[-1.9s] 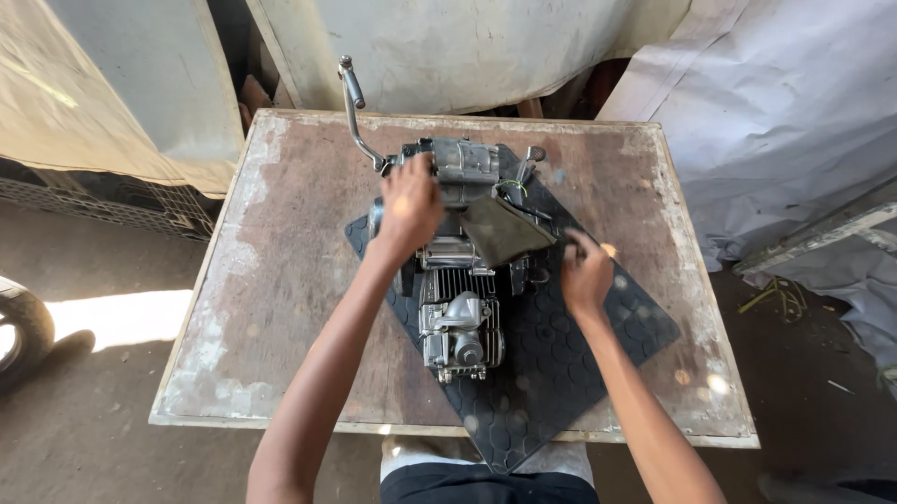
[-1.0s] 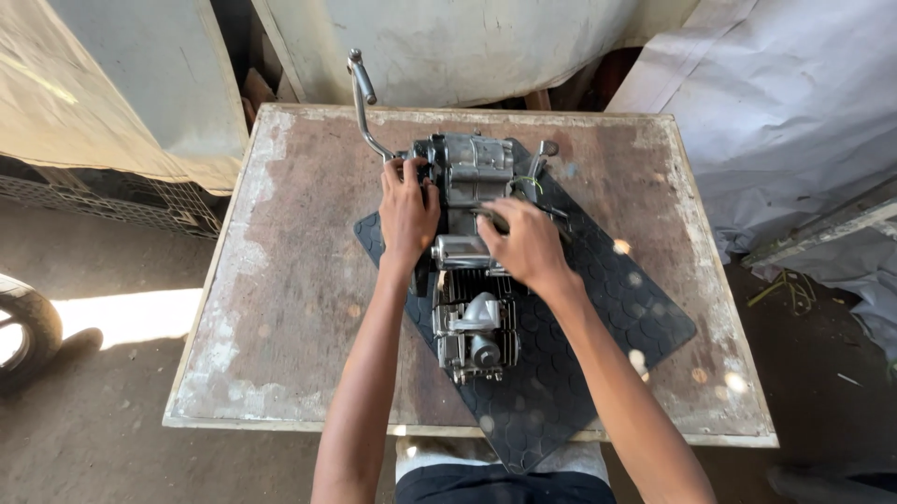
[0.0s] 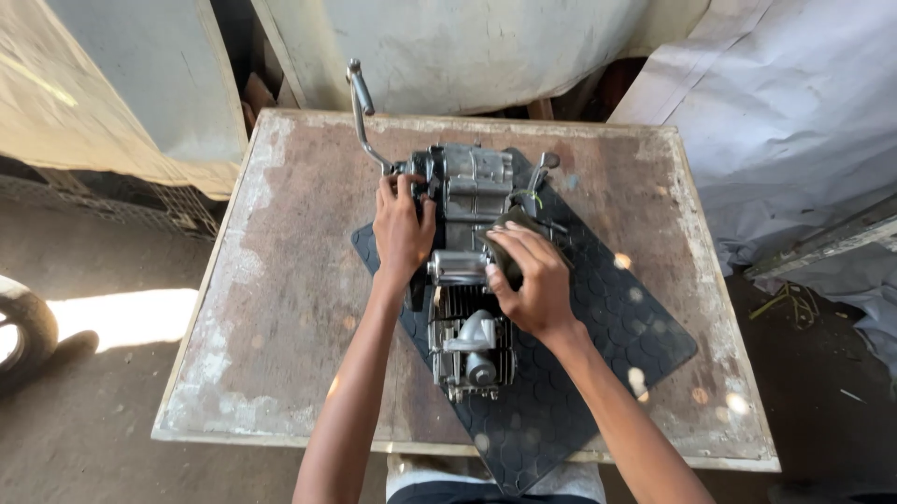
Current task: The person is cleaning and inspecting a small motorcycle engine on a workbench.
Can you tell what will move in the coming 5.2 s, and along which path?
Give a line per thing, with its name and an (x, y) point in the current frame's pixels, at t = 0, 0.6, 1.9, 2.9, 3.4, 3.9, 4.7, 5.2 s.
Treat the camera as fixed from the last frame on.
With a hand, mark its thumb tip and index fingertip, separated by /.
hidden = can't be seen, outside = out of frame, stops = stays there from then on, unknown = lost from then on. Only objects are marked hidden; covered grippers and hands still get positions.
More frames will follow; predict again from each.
dark olive cleaning cloth: (521, 241) (519, 254) (505, 241) (511, 254) (511, 248) (497, 247) (496, 249) (513, 253)
left hand: (423, 198)/(420, 183) (422, 204)/(418, 199) (424, 206)/(401, 185) (432, 210)/(425, 183) (432, 211)/(422, 188) (434, 208)/(420, 188) (435, 211)/(416, 191) (431, 209)/(412, 190)
right hand: (487, 267)/(486, 233) (494, 299)/(492, 246) (472, 259)/(479, 229) (496, 274)/(497, 244) (470, 262)/(479, 230) (466, 245)/(472, 240) (457, 254)/(467, 238) (505, 279)/(495, 240)

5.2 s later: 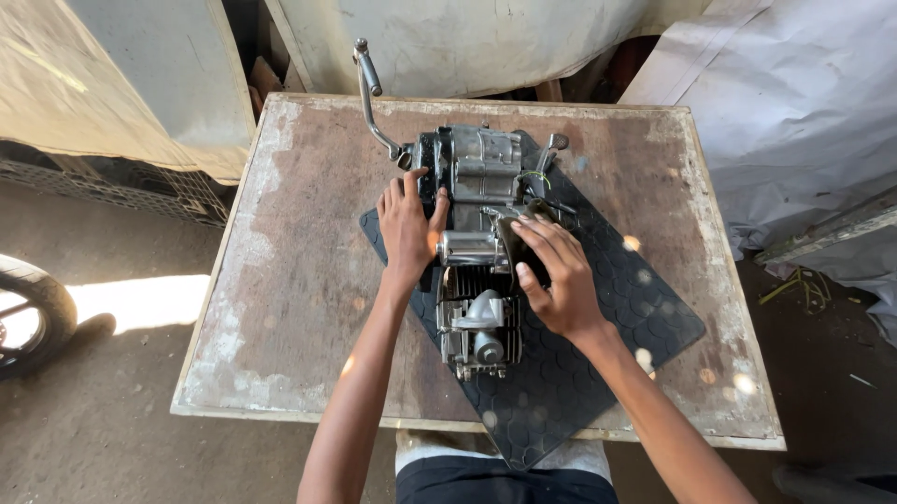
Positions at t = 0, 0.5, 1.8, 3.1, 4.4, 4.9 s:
dark olive cleaning cloth: (527, 235) (531, 231) (510, 218) (536, 224) (560, 244) (525, 221)
right hand: (519, 261)/(509, 222) (502, 242)/(497, 217) (495, 208)/(488, 203) (533, 221)/(528, 204) (565, 259)/(559, 230) (500, 247)/(501, 209)

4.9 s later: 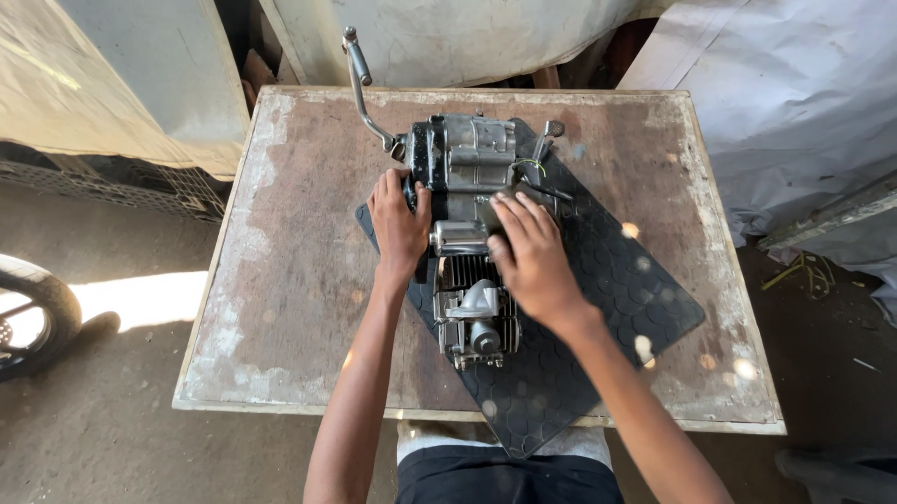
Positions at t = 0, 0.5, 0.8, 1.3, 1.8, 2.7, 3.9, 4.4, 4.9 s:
dark olive cleaning cloth: (516, 210) (510, 225) (492, 215) (503, 225) (510, 252) (474, 209) (518, 213) (530, 224) (510, 205)
right hand: (491, 237)/(491, 198) (494, 273)/(497, 230) (479, 219)/(479, 195) (495, 264)/(495, 215) (510, 292)/(499, 249) (469, 210)/(458, 187) (495, 217)/(485, 196) (498, 241)/(494, 205) (478, 207)/(481, 199)

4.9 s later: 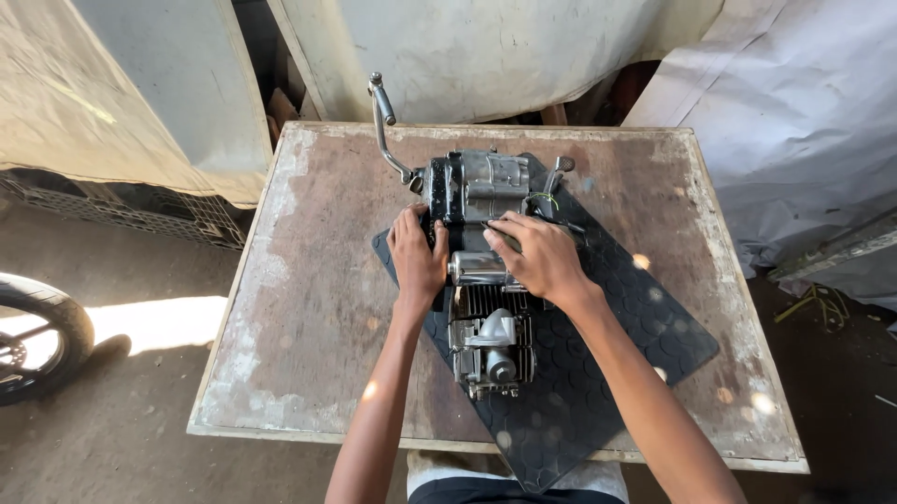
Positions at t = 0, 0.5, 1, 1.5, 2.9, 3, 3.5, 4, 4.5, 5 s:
dark olive cleaning cloth: (521, 235) (539, 260) (527, 248) (531, 251) (535, 257) (536, 261) (512, 245) (543, 260) (523, 244) (533, 256)
right hand: (491, 237)/(493, 228) (527, 281)/(514, 248) (493, 254)/(487, 236) (511, 256)/(507, 231) (504, 285)/(509, 242) (513, 299)/(516, 253) (490, 242)/(490, 233) (522, 313)/(525, 263) (495, 249)/(494, 235) (505, 294)/(505, 246)

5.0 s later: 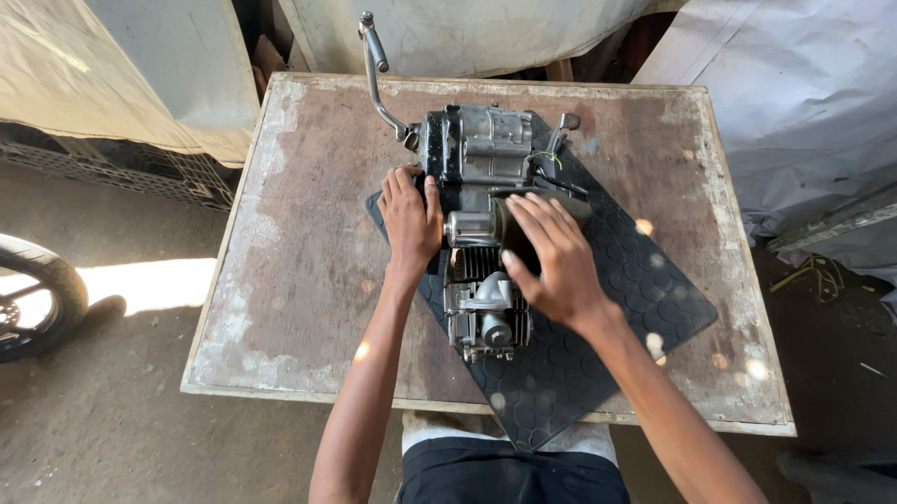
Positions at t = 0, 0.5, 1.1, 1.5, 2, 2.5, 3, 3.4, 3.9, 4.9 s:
dark olive cleaning cloth: (535, 213) (545, 211) (535, 198) (544, 222) (531, 194) (541, 225) (537, 190) (537, 237) (530, 200) (544, 205)
left hand: (431, 180)/(423, 176) (430, 184)/(423, 175) (434, 182)/(421, 177) (434, 187)/(421, 183) (433, 183)/(420, 183) (434, 178)/(421, 185) (436, 168)/(420, 180) (442, 166)/(432, 158) (448, 166)/(430, 140) (445, 167)/(431, 140)
right hand: (504, 253)/(506, 202) (503, 223)/(508, 191) (481, 202)/(498, 180) (509, 256)/(521, 215) (477, 188)/(503, 169) (514, 264)/(524, 216) (488, 195)/(489, 181) (514, 283)/(517, 230) (483, 206)/(490, 186) (488, 217)/(499, 190)

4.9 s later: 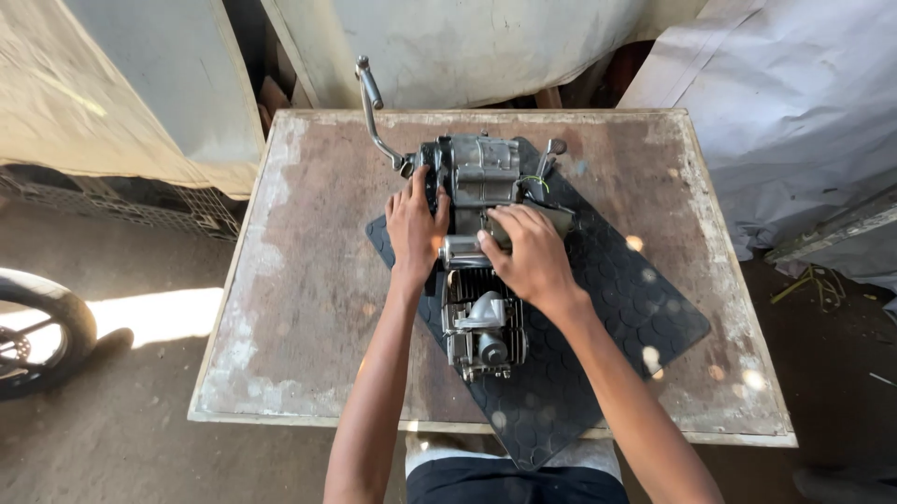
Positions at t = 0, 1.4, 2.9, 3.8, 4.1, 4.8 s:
dark olive cleaning cloth: (533, 223) (531, 243) (531, 228) (532, 225) (533, 237) (527, 227)
left hand: (440, 192)/(426, 168) (439, 193)/(426, 171) (438, 194)/(425, 171) (423, 191)/(426, 172) (423, 191)/(425, 174) (454, 209)/(456, 196)
right hand: (480, 236)/(490, 211) (495, 280)/(508, 231) (481, 250)/(490, 215) (474, 241)/(485, 219) (490, 267)/(488, 233) (484, 258)/(490, 214)

